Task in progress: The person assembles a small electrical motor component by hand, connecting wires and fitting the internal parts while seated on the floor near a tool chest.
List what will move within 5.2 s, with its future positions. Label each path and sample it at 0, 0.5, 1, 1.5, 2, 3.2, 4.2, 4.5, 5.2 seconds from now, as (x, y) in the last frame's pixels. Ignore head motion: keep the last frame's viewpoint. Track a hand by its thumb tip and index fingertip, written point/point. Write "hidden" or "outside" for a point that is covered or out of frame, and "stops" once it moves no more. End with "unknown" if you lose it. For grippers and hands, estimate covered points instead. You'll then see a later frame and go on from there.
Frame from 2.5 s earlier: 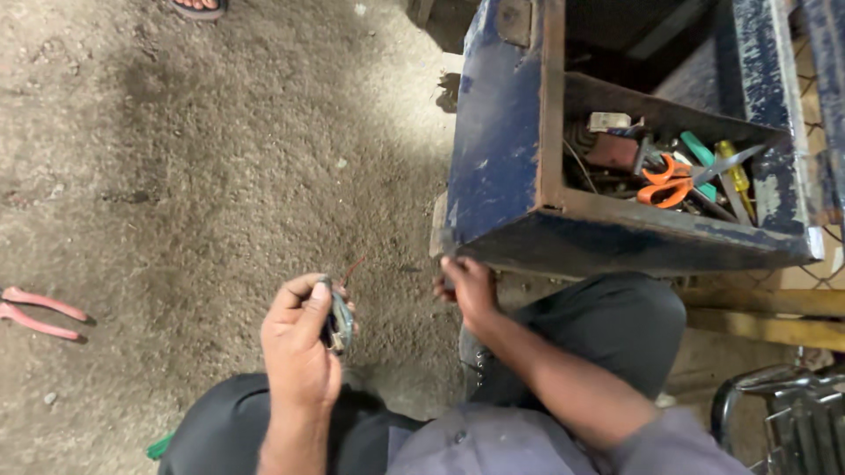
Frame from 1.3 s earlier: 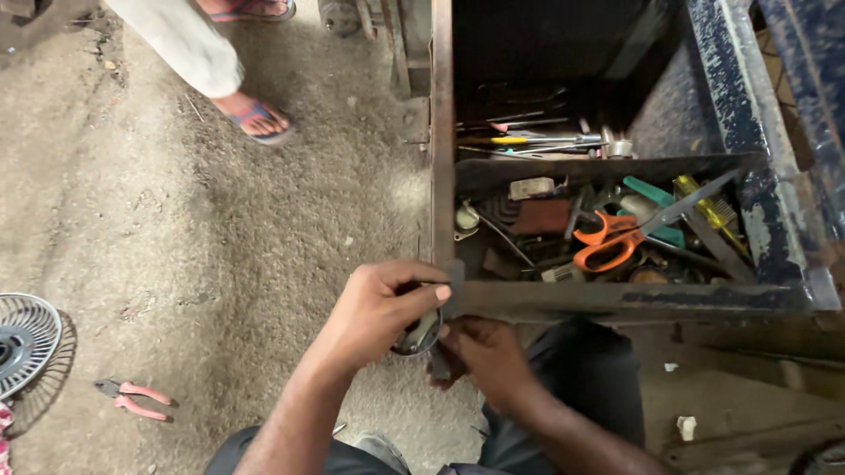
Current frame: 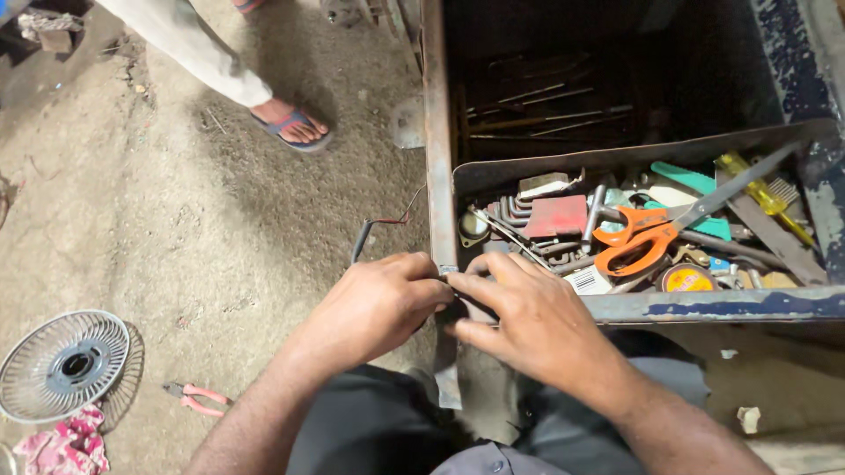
round motor end cap with wires: (412, 301) (407, 294) (408, 293) (405, 290) (405, 286) (401, 278) (402, 290) stops

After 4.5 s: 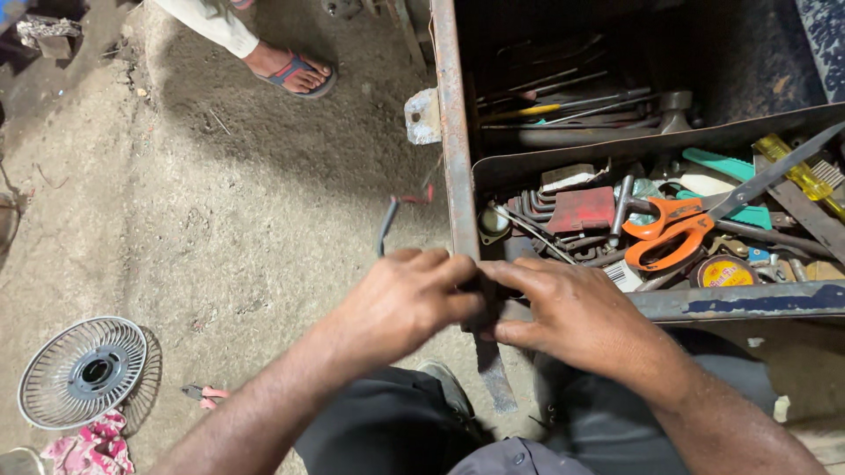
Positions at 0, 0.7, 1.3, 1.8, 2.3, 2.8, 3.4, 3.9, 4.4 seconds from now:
round motor end cap with wires: (430, 293) (431, 291) (423, 274) (414, 264) (382, 358) (343, 374) (363, 385) (361, 382) (351, 378)
dark gray sandpaper strip: (488, 346) (489, 342) (488, 340) (493, 327) (489, 325) (453, 377) hidden hidden hidden
left hand: (455, 307)/(470, 295) (460, 318)/(482, 304) (451, 293)/(468, 279) (435, 281)/(455, 267) (368, 321)/(371, 312) (318, 348)/(331, 342) (355, 374)/(354, 346) (350, 384)/(339, 354) (339, 373)/(340, 360)
right hand: (493, 336)/(485, 261) (495, 334)/(485, 259) (495, 332)/(487, 259) (492, 326)/(476, 255) (495, 322)/(470, 260) (476, 398)/(451, 382) (368, 366)/(359, 338) (367, 359)/(364, 345) (358, 374)/(354, 361)

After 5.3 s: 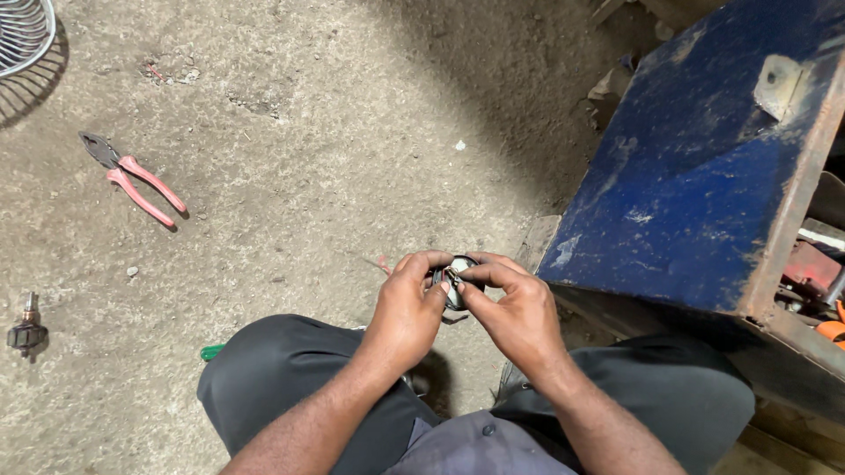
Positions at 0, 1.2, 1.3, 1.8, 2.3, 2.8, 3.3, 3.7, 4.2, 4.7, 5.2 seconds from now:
round motor end cap with wires: (456, 282) (459, 276) (459, 276) (465, 278) (472, 283) (467, 284) (457, 268) (447, 262) (463, 270) (465, 273) (468, 276)
left hand: (441, 285)/(446, 258) (445, 281)/(448, 250) (446, 283)/(449, 251) (446, 281)/(454, 257) (446, 288)/(462, 266) (442, 289)/(464, 269) (448, 277)/(440, 268) (432, 262)/(436, 250) (454, 271)/(456, 259) (461, 278)/(457, 263) (454, 276)/(460, 262)
right hand: (465, 288)/(464, 270) (464, 283)/(467, 269) (464, 282)/(464, 269) (483, 274)/(480, 244) (473, 279)/(473, 257) (468, 284)/(464, 251) (458, 267)/(451, 237) (450, 262)/(443, 232) (468, 270)/(464, 236) stops

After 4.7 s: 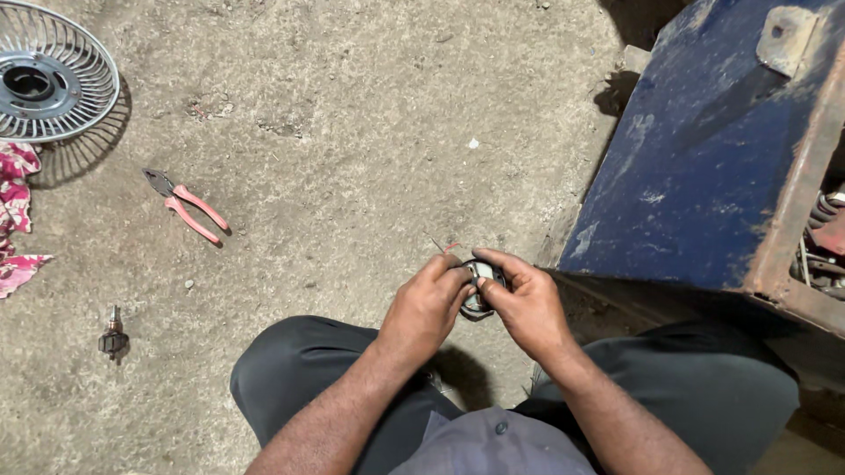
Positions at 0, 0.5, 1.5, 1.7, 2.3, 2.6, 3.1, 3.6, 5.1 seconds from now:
round motor end cap with wires: (478, 286) (480, 289) (473, 272) (470, 271) (466, 272) (463, 266) (469, 262) (471, 267) (456, 260)
left hand: (472, 292)/(467, 277) (464, 290)/(469, 276) (461, 274)/(461, 264) (463, 274)/(462, 265) (452, 274)/(455, 267) (451, 274)/(449, 245) (454, 270)/(450, 243) (456, 273)/(453, 244) (449, 272)/(443, 258)
right hand: (483, 283)/(477, 254) (484, 280)/(476, 256) (475, 282)/(480, 258) (473, 280)/(476, 259) (474, 277)/(476, 258) (473, 275)/(473, 256) (475, 271)/(472, 252) (480, 271)/(477, 253) (461, 267)/(463, 259)

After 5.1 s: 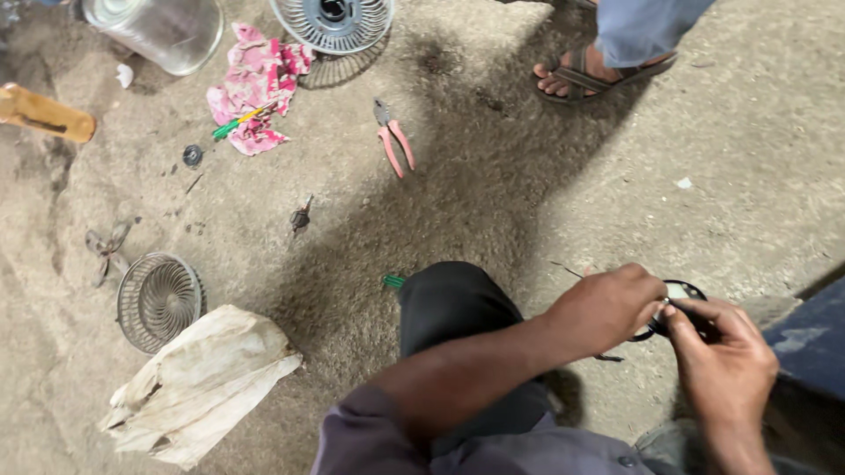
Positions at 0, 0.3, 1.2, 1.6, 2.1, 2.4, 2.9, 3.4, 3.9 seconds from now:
round motor end cap with wires: (675, 306) (680, 308) (694, 333) (701, 345) (755, 378) (765, 382) stops
left hand: (662, 313)/(661, 297) (654, 325)/(654, 305) (671, 312)/(675, 305) (678, 331)/(680, 324) (720, 365)/(724, 362) (735, 360)/(737, 356) (746, 361)/(743, 359) (741, 358)/(730, 367) (738, 356)/(730, 364)
right hand: (673, 316)/(681, 310) (672, 310)/(687, 300) (710, 357)/(714, 311) (741, 350)/(717, 319) (802, 396)/(776, 360) (789, 410)/(795, 370) (788, 422)/(799, 387) (810, 416)/(794, 383) (800, 417)/(800, 384)

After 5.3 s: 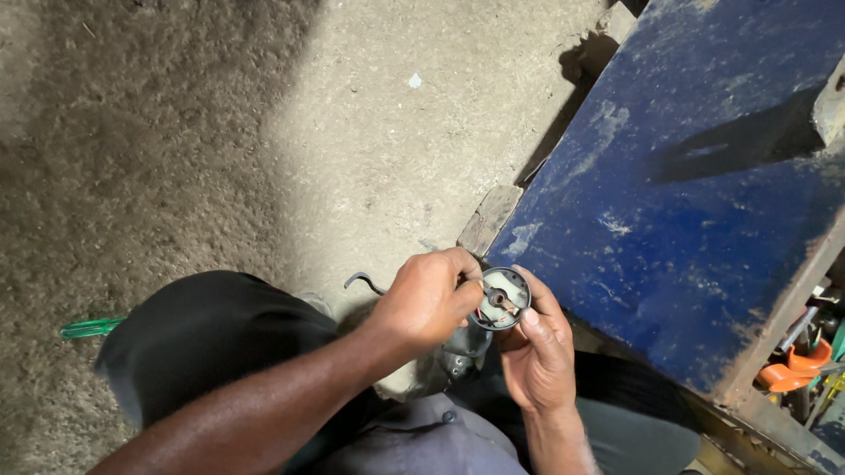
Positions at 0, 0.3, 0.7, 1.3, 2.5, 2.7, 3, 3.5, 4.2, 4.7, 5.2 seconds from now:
round motor end cap with wires: (499, 298) (501, 297) (500, 295) (498, 296) (498, 297) (498, 295) (498, 293) (497, 291) (521, 288) (537, 298) (536, 302)
left hand: (479, 284)/(476, 289) (480, 286)/(479, 292) (480, 284)/(481, 289) (479, 283)/(480, 289) (472, 265)/(475, 264) (472, 266)/(475, 265) (472, 263)/(478, 262) (478, 267)/(479, 269) (500, 289)/(505, 280) (521, 318)/(530, 303) (535, 340)/(553, 318)
right hand: (530, 312)/(517, 272) (532, 308)/(515, 271) (530, 305)/(515, 270) (526, 312)/(516, 269) (533, 321)/(520, 268) (532, 322)/(518, 268) (534, 313)/(521, 265) (535, 309)/(518, 265) (521, 311)/(523, 285) (520, 312)/(522, 297) (525, 318)/(523, 300)

